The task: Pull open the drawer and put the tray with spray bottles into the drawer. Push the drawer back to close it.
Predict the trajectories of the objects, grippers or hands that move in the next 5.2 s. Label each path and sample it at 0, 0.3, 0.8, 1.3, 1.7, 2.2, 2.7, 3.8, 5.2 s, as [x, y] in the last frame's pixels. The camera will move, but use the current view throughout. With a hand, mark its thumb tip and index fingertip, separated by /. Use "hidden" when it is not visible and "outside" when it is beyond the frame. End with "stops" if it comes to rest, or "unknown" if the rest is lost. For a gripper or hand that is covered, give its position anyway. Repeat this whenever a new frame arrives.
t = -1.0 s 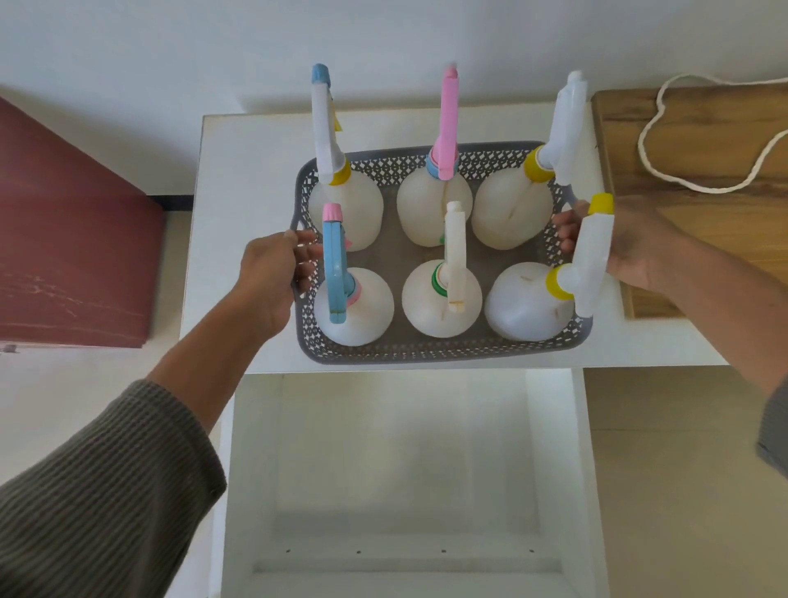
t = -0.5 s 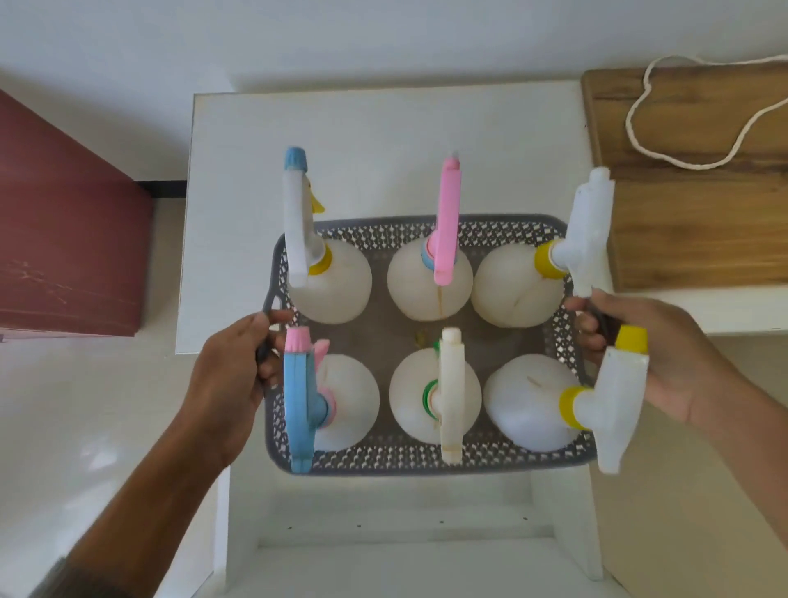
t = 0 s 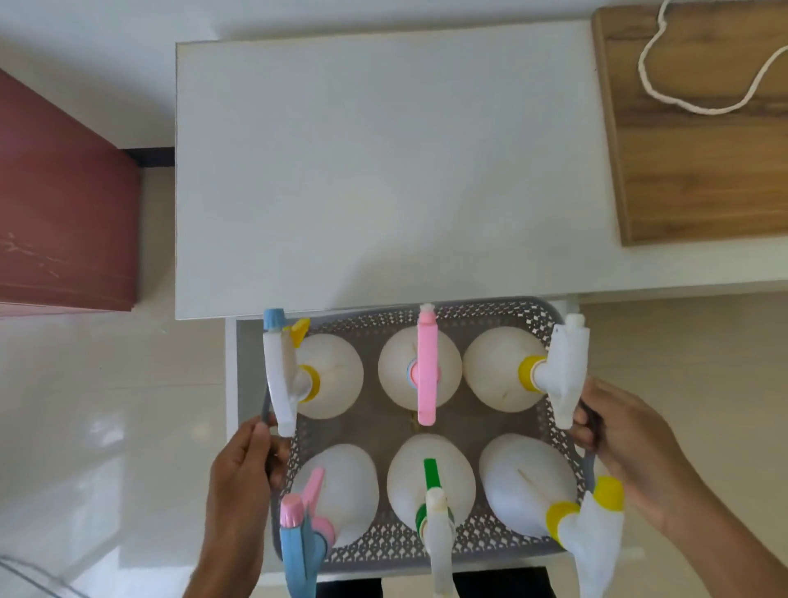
gray tray with six spray bottles: [425, 432] [415, 438] [398, 407] [401, 394] [401, 394] [400, 394] [401, 397] [401, 397] hidden
white drawer: [409, 456] [409, 456] [409, 456] [409, 456] [409, 456] [409, 456] [409, 456] [407, 425] [392, 314]
left hand: [262, 425]/[288, 435] [274, 430]/[297, 440] [290, 404]/[308, 409] [306, 393]/[321, 393] [309, 391]/[323, 391] [308, 391]/[323, 392] [303, 413]/[307, 405] outside/[373, 559] [382, 369]/[368, 316]
right hand: [574, 380]/[566, 409] [547, 405]/[539, 432] [505, 386]/[488, 395] [492, 377]/[477, 390] [488, 380]/[475, 390] [490, 381]/[481, 392] [520, 390]/[514, 392] outside/[464, 540] [445, 375]/[446, 316]

